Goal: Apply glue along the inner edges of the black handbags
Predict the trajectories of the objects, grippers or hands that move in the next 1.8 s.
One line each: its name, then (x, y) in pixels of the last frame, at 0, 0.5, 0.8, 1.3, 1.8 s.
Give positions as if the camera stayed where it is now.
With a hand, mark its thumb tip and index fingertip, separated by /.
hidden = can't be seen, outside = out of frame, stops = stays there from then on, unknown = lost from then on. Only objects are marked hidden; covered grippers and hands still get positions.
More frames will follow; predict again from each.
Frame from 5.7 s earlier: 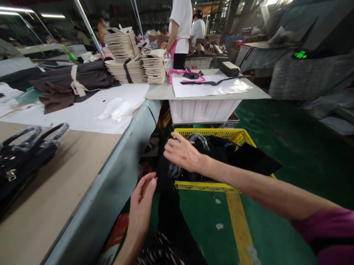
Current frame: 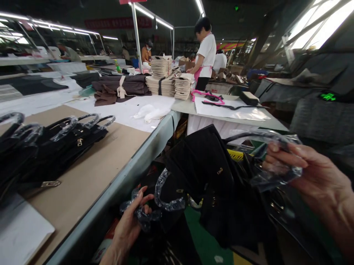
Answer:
bunch of black handbags: (160, 205) (163, 206) (163, 229) (183, 223) (172, 220)
black handbag with wrapped handles: (235, 199) (217, 162) (187, 171) (203, 154) (275, 155)
left hand: (144, 194)/(146, 188) (153, 195)/(157, 193) (167, 199)/(174, 198) (155, 212)/(156, 214) (126, 212)/(129, 210)
right hand: (287, 144)/(275, 153) (220, 156)/(216, 161) (175, 185)/(176, 192) (209, 123)/(213, 126) (277, 123)/(263, 124)

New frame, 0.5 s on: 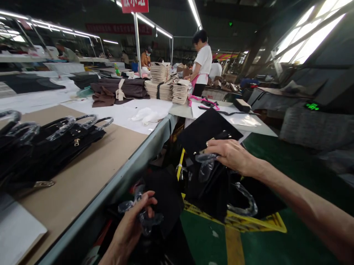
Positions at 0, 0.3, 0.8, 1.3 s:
bunch of black handbags: (159, 205) (159, 226) (178, 220) (167, 219)
black handbag with wrapped handles: (210, 162) (182, 171) (198, 155) (262, 156)
left hand: (149, 194)/(153, 193) (164, 197)/(170, 197) (151, 210)/(152, 212) (122, 211)/(125, 210)
right hand: (213, 156)/(209, 161) (171, 184)/(172, 190) (203, 126)/(208, 129) (263, 128)/(251, 128)

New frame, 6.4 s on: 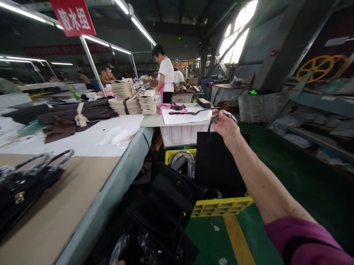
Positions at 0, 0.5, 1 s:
bunch of black handbags: hidden (124, 257) outside
black handbag with wrapped handles: (218, 162) (152, 202) (156, 240)
right hand: (220, 109)/(219, 111) (148, 226)/(141, 244) outside

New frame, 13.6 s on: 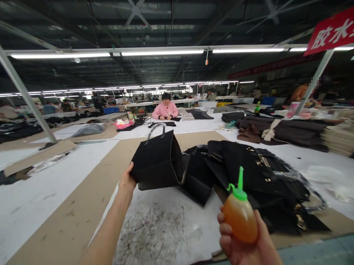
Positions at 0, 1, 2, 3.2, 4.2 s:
orange glue bottle with green nozzle: (240, 216) (134, 157) (163, 159) (176, 167) (170, 175)
black handbag with wrapped handles: (158, 162) (136, 215) hidden (120, 229) hidden
left hand: (135, 164)/(137, 160) (150, 249)/outside unknown
right hand: (237, 204)/(221, 201) (142, 146)/(125, 157) (167, 152)/(156, 157) (178, 160)/(168, 163) (165, 166)/(167, 167)

